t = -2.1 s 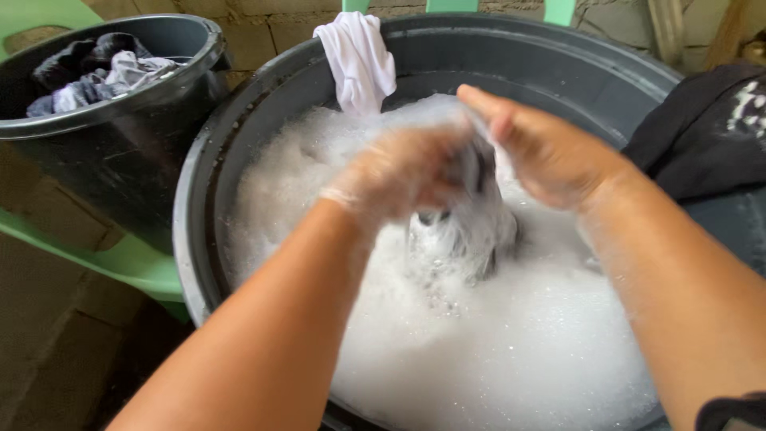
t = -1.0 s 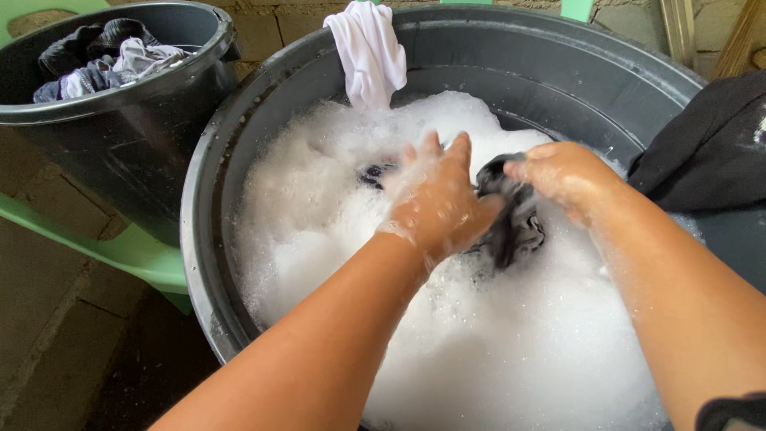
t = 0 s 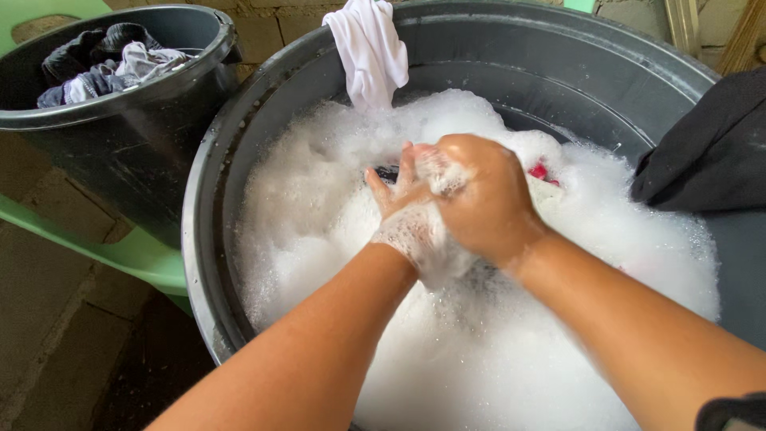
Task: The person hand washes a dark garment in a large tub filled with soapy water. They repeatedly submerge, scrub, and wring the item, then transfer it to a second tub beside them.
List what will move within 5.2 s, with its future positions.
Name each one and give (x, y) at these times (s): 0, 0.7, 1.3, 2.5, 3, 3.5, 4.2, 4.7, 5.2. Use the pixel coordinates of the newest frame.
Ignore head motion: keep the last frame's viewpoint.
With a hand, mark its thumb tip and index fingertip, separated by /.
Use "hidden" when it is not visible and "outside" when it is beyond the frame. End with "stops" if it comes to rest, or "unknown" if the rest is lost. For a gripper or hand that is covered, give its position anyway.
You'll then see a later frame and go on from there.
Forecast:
dark patterned garment: (449, 198) (458, 191) (420, 153) (441, 192) (450, 177) (409, 145) (472, 199) (414, 176) (457, 191)
left hand: (458, 253)/(461, 184) (459, 169)/(447, 122) (378, 103)/(395, 114) (438, 174)/(415, 138) (459, 205)/(439, 137) (415, 101)/(385, 82) (474, 203)/(451, 151) (412, 112)/(402, 132) (458, 202)/(445, 147)
right hand: (436, 166)/(443, 183) (444, 170)/(446, 128) (433, 241)/(452, 216) (448, 176)/(442, 174) (497, 78)/(506, 74) (416, 215)/(430, 211) (488, 137)/(495, 140) (452, 198)/(460, 182) (485, 134)/(489, 155)

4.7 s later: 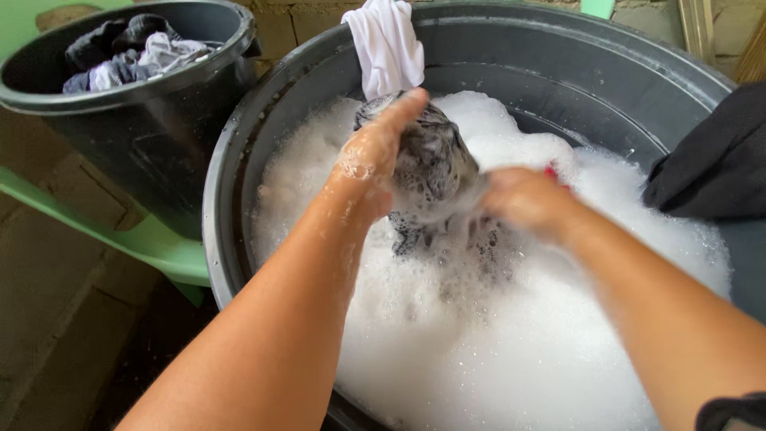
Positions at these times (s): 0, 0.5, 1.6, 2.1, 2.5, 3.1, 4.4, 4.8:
dark patterned garment: (427, 174) (469, 190) (456, 168) (440, 196) (476, 179) (496, 201) (444, 173) (471, 183)
left hand: (429, 110)/(416, 130) (469, 200)/(458, 147) (459, 220)/(442, 149) (449, 166)/(418, 145) (434, 212)/(384, 139) (468, 230)/(476, 157) (412, 90)/(395, 104) (487, 197)/(466, 141)
right hand: (465, 196)/(472, 181) (498, 133)/(502, 155) (477, 140)/(464, 120) (467, 202)/(470, 186) (520, 127)/(504, 127) (503, 143)/(518, 163) (514, 159)/(509, 174) (473, 118)/(486, 125)

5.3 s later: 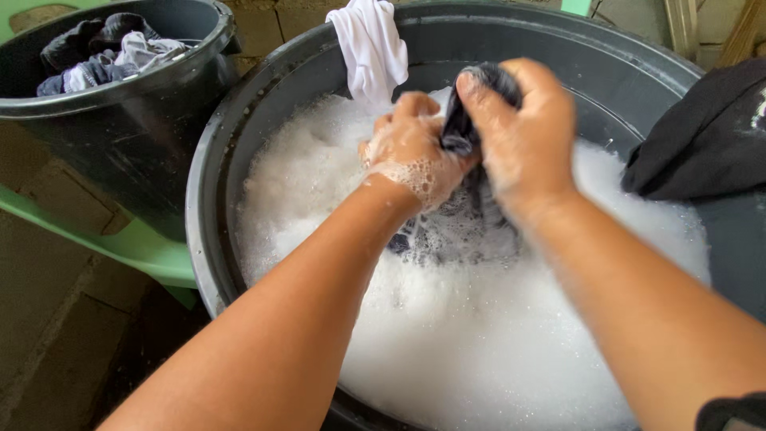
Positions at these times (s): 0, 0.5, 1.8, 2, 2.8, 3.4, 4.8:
dark patterned garment: (469, 162) (462, 136) (439, 182) (457, 207) (423, 216) (421, 206) (465, 175)
left hand: (471, 170)/(444, 121) (433, 189)/(388, 119) (438, 209)/(424, 158) (440, 187)/(434, 168) (408, 188)/(380, 161) (423, 237)/(397, 188) (446, 246)/(422, 181)
right hand: (465, 91)/(471, 100) (537, 61)/(504, 52) (454, 129)/(449, 114) (487, 149)/(489, 154) (476, 139)/(476, 142) (477, 174)/(478, 180) (471, 139)/(456, 114)

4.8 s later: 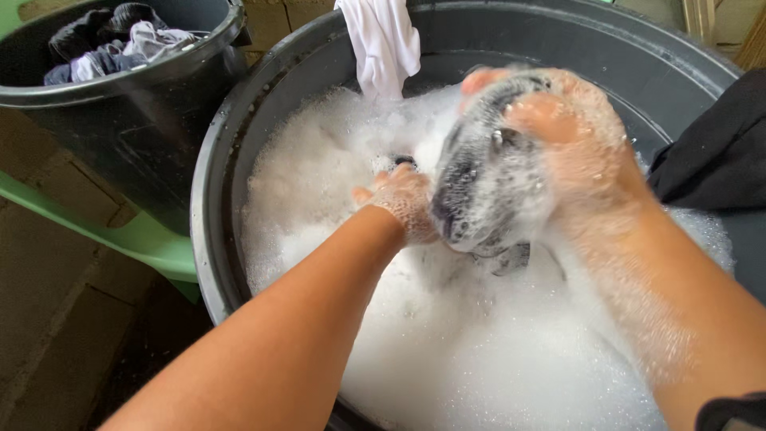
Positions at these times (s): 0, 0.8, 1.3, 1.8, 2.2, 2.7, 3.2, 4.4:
dark patterned garment: (488, 174) (485, 218) (477, 213) (488, 185) (469, 198) (457, 216) stops
left hand: (464, 247)/(441, 178) (459, 234)/(446, 199) (469, 187)/(452, 151) (454, 190)/(454, 140) (470, 208)/(469, 172) (479, 154)/(457, 158) (545, 166)/(508, 183) (504, 147)/(495, 158)
right hand: (499, 136)/(483, 110) (480, 204)/(484, 181) (468, 185)/(480, 142) (516, 108)/(503, 97) (464, 140)/(475, 148) (669, 81)/(557, 70) (620, 67)/(501, 49) (583, 75)/(484, 66)

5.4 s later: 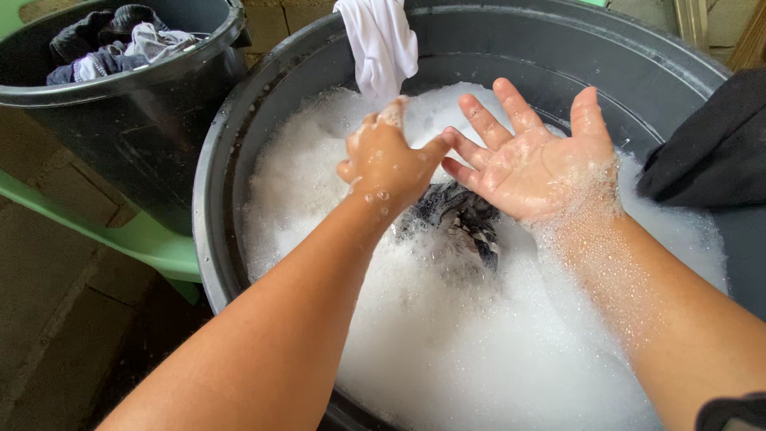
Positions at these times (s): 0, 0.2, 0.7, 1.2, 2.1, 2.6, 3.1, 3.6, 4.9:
left hand: (453, 143)/(400, 101) (433, 147)/(382, 115) (433, 157)/(387, 127) (434, 158)/(390, 133) (432, 157)/(388, 132) (433, 156)/(391, 128) (432, 157)/(393, 131) (432, 164)/(394, 133) (431, 166)/(395, 132)
right hand: (595, 93)/(497, 82) (600, 96)/(504, 84) (601, 97)/(504, 85) (598, 99)/(501, 88) (448, 218)/(455, 149) (454, 171)/(475, 138) (578, 115)/(577, 170) (543, 129)/(564, 136) (528, 149)/(557, 145)

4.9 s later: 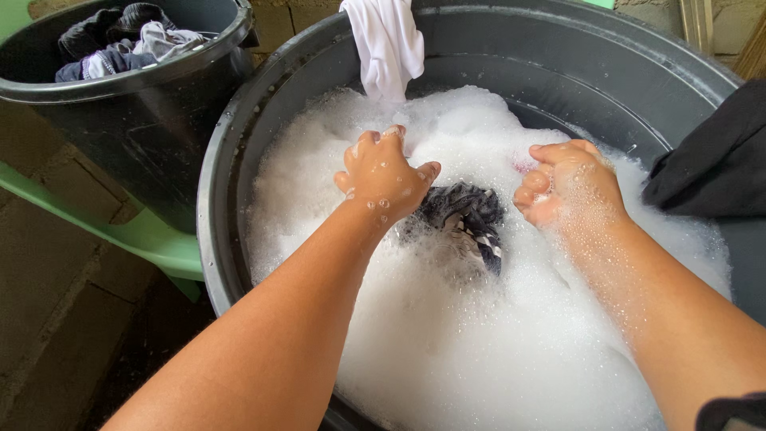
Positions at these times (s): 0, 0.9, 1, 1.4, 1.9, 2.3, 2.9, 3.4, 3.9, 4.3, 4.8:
dark patterned garment: (461, 220) (461, 220) (461, 220) (461, 220) (461, 220) (453, 221) (459, 212) (424, 171) (415, 220) (459, 192) (482, 198)
left hand: (436, 169)/(400, 135) (435, 168)/(399, 131) (435, 167)/(399, 130) (435, 167)/(398, 128) (437, 165)/(397, 124) (441, 173)/(402, 123) (475, 204)/(440, 147) (425, 108)/(409, 95) (418, 193)/(384, 145) (420, 220)/(407, 172) (445, 180)/(433, 152)
right hand: (534, 154)/(563, 151) (526, 151)/(550, 154) (525, 152)/(551, 154) (559, 120)/(538, 137) (584, 109)/(510, 118) (468, 210)/(482, 194) (468, 148)/(466, 163) (446, 216)/(470, 179) (467, 190)/(473, 179) (460, 169)/(454, 145) (541, 156)/(538, 160)

